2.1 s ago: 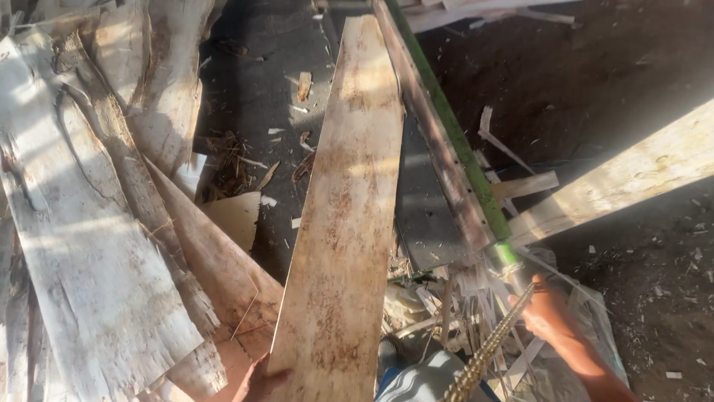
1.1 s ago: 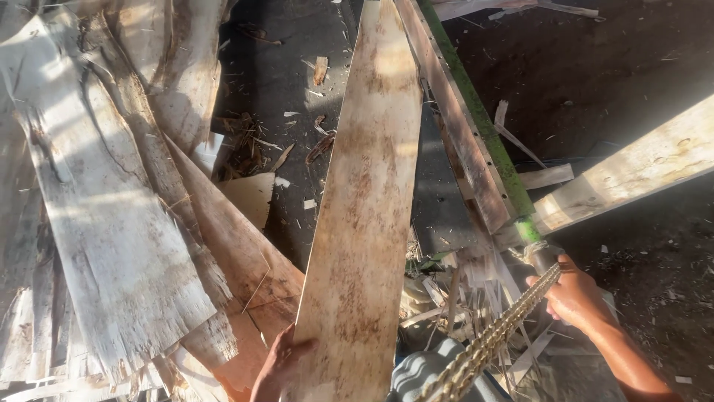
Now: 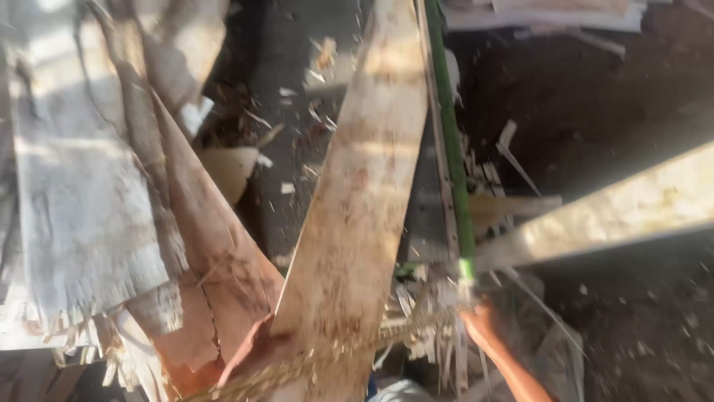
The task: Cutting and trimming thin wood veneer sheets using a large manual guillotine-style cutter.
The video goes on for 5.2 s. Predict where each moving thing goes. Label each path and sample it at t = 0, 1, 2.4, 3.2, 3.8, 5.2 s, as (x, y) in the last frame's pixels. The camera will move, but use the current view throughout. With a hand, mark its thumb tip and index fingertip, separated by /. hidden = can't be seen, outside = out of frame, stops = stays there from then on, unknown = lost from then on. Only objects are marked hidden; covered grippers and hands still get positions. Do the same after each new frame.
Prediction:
tan speckled veneer strip: (359, 207) (340, 209) (279, 215) (134, 225) outside outside
pale veneer sheet with brown bands: (78, 168) (78, 168) (78, 168) (78, 168) (78, 168) (103, 161)
green guillotine blade arm with handle: (448, 140) (444, 135) (441, 15) stops
left hand: (269, 324)/(280, 303) (240, 376)/(255, 349) (317, 356)/(312, 345) outside outside (33, 339)/outside
right hand: (459, 293)/(471, 282) (453, 289)/(460, 286) (419, 361)/(412, 334) (369, 339)/(356, 314) outside (171, 330)/(179, 299)

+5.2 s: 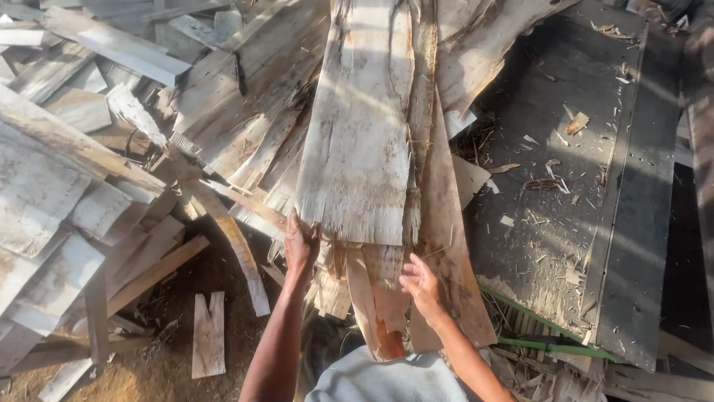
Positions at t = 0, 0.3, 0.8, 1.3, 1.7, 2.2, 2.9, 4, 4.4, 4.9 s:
pale veneer sheet with brown bands: (363, 117) (362, 115) (377, 135) (375, 135) (329, 145) (331, 139) (337, 143) (445, 163) (490, 222) (504, 227)
left hand: (318, 225)/(290, 206) (305, 213)/(294, 205) (336, 259)/(317, 243) (356, 264)/(335, 233) (265, 266)/(275, 266) (278, 276)/(289, 283) (276, 281)/(290, 285) (363, 289)/(372, 284) (445, 333)/(457, 336) (464, 338)/(468, 338)
right hand: (403, 277)/(410, 257) (390, 243)/(407, 225) (424, 244)/(430, 239) (339, 230)/(343, 231) (344, 247)/(358, 218) (410, 230)/(435, 219) (407, 225)/(417, 220) (549, 272)/(549, 262) (573, 343)/(570, 340) (602, 361)/(605, 361)

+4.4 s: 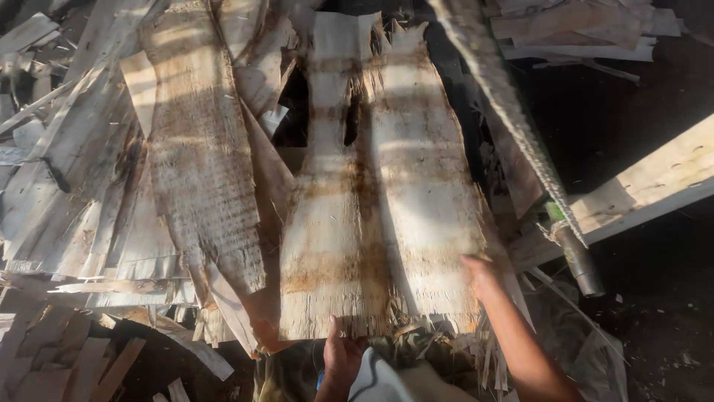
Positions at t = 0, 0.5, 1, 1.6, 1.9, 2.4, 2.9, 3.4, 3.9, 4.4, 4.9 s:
pale veneer sheet with brown bands: (374, 184) (390, 180) (402, 165) (436, 168) (426, 157) (412, 130) (405, 137) (409, 139) (412, 137) (422, 136) (418, 159)
green guillotine blade arm with handle: (513, 128) (513, 128) (513, 128) (561, 104) (546, 100) (531, 84) (526, 89) (534, 93) (533, 107) (565, 100) (567, 87)
left hand: (333, 317)/(351, 312) (351, 312)/(359, 309) (428, 324)/(440, 319) (469, 283)/(460, 283) (466, 278)/(457, 275) (426, 227)/(442, 230) (445, 232)/(440, 231) (446, 231)/(438, 236) (452, 232)/(429, 237) (457, 229)/(455, 235) (447, 267)/(445, 279)
right hand: (462, 257)/(463, 254) (482, 260)/(495, 256) (494, 271)/(497, 267) (606, 262)/(593, 245) (586, 260)/(582, 240) (566, 244)/(564, 224) (566, 241)/(566, 226) (558, 244)/(564, 229) (536, 256)/(544, 253) (572, 242)/(569, 240) (512, 266)/(512, 255)

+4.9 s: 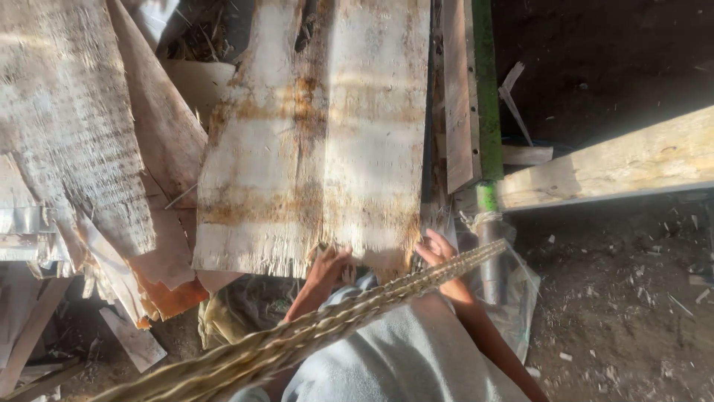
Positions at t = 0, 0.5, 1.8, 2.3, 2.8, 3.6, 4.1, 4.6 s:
pale veneer sheet with brown bands: (324, 117) (327, 123) (268, 54) (329, 133) (344, 134) (366, 102) (375, 88) (374, 93)
green guillotine blade arm with handle: (475, 73) (475, 73) (475, 73) (475, 73) (475, 73) (509, 18) (512, 7) (510, 7)
left hand: (345, 250)/(345, 261) (263, 278)/(249, 257) (299, 279)/(299, 252) (237, 256)/(258, 254) (267, 244)/(264, 230) (317, 199)/(319, 191) (320, 196)/(324, 179) (323, 202)/(329, 194)
right hand: (422, 247)/(428, 232) (393, 222)/(401, 220) (140, 178)/(178, 177) (359, 251)/(359, 244) (541, 264)/(503, 250) (509, 250)/(502, 226) (517, 245)/(514, 221) (520, 240)/(515, 214)

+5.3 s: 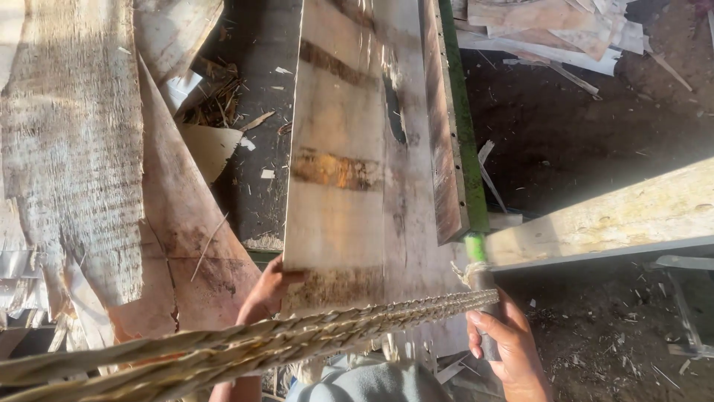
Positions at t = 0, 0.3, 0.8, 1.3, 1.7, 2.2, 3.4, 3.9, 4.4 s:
pale veneer sheet with brown bands: (351, 179) (351, 185) (366, 200) (365, 188) (366, 145) (372, 135) (366, 126) (335, 166) (309, 174)
green guillotine blade arm with handle: (455, 117) (454, 123) (463, 127) (440, 127) (437, 113) (438, 127) (452, 137) (454, 135) (460, 137)
left hand: (306, 276)/(310, 254) (310, 293)/(316, 269) (322, 297)/(325, 276) (344, 282)/(341, 263) (343, 223)/(341, 211) (346, 202)/(344, 187) (335, 201)/(333, 182) (285, 246)/(287, 227) (240, 258)/(240, 234)
right hand: (475, 314)/(472, 283) (474, 320)/(473, 285) (482, 322)/(482, 289) (464, 313)/(463, 284) (456, 314)/(456, 282) (442, 314)/(447, 290) (455, 302)/(462, 283) (457, 312)/(468, 298) (459, 316)/(470, 296)

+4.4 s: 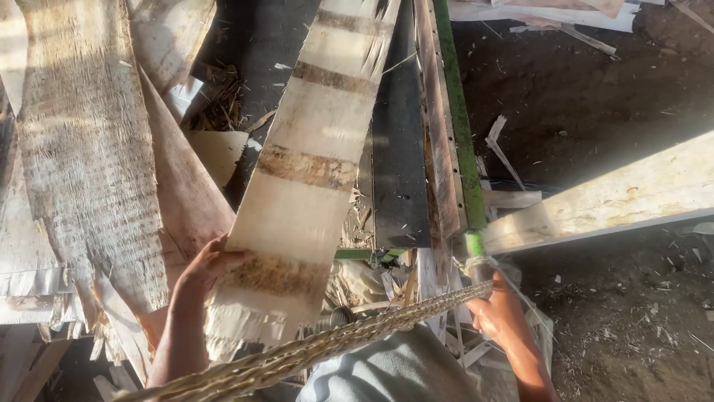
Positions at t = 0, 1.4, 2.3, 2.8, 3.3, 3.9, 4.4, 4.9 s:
pale veneer sheet with brown bands: (307, 170) (188, 241) (176, 241) (160, 188) (194, 164) (202, 166) (184, 153) (192, 151)
green guillotine blade arm with handle: (452, 117) (447, 120) (453, 132) (457, 132) (452, 139) (452, 140) (468, 138) (459, 146)
left hand: (246, 258)/(245, 234) (216, 263)/(230, 257) (216, 255)/(220, 259) (244, 201)/(243, 203) (267, 185)/(258, 181) (265, 185)/(261, 183) (245, 178)/(235, 170) (253, 176)/(246, 173)
right hand: (465, 297)/(476, 277) (468, 302)/(477, 286) (471, 302)/(482, 279) (476, 305)/(485, 282) (460, 297)/(471, 284) (468, 301)/(479, 275) (470, 301)/(486, 288) (465, 302)/(482, 287)

